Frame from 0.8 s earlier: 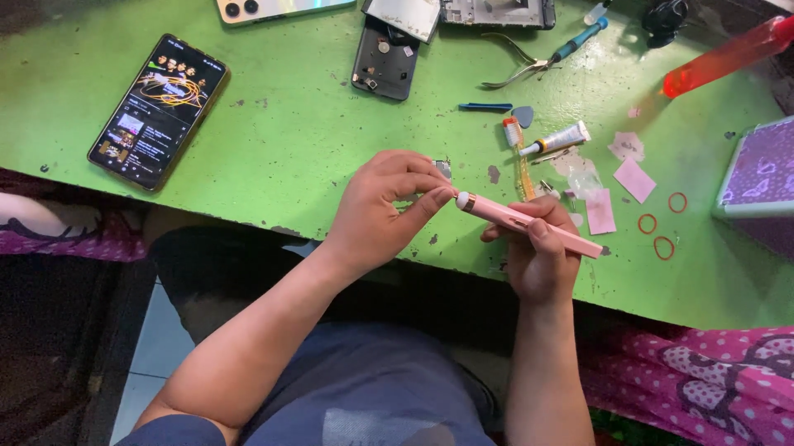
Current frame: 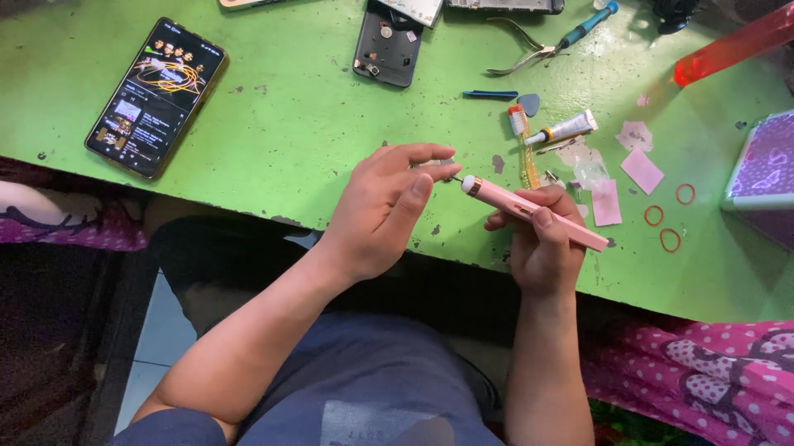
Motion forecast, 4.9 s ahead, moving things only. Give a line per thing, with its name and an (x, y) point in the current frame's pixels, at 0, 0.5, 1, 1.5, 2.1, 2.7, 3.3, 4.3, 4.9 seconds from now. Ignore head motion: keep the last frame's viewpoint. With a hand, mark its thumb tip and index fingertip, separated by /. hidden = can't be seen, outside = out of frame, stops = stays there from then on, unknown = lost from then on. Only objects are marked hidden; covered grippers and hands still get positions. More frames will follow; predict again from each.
pink rotary grinding pen: (535, 213) (535, 212) (531, 212) (481, 208) (493, 213) (484, 243) (482, 241) (509, 209) (475, 202)
left hand: (423, 179)/(462, 168) (419, 184)/(460, 161) (405, 177)/(440, 145) (404, 195)/(405, 180) (403, 181)/(397, 176) (425, 169)/(423, 181) (426, 168)/(423, 181) (496, 215)/(492, 177) (460, 193)/(462, 189)
right hand: (542, 212)/(526, 200) (541, 213)/(526, 199) (530, 208)/(518, 193) (465, 207)/(469, 185) (475, 208)/(477, 188) (469, 248)/(479, 228) (469, 244)/(476, 225) (522, 218)/(506, 187) (497, 222)/(479, 181)

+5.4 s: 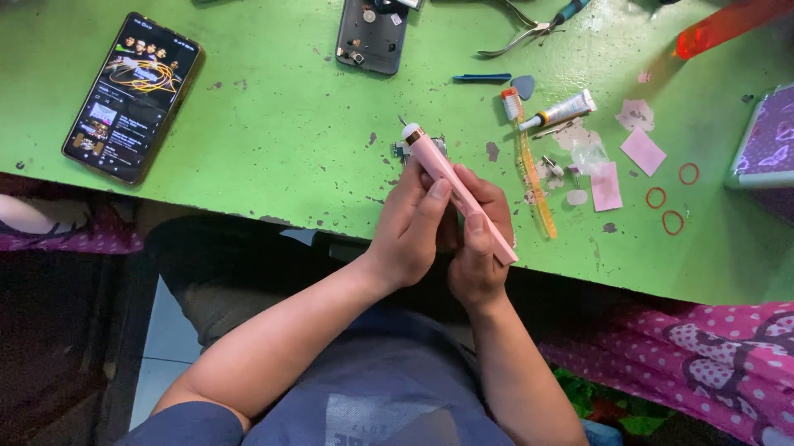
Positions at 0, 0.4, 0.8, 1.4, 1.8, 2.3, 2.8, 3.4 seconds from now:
pink rotary grinding pen: (459, 193) (461, 193) (515, 201) (517, 178) (509, 179) (502, 198) (527, 162) (517, 132)
small phone circuit board: (413, 149) (413, 149) (413, 149) (418, 150) (430, 154) (426, 163) (419, 157) (414, 155)
left hand: (431, 179)/(443, 185) (440, 187)/(446, 181) (430, 189)/(422, 174) (416, 193)/(405, 166) (423, 219)/(415, 174) (422, 202)/(412, 163) (431, 219)/(420, 174) (431, 215)/(421, 173)
right hand: (478, 217)/(463, 173) (492, 215)/(475, 170) (549, 221)/(510, 173) (463, 161)/(480, 148) (473, 164)/(477, 152) (471, 180)/(481, 162) (471, 156)/(487, 139) (467, 130)/(475, 130)

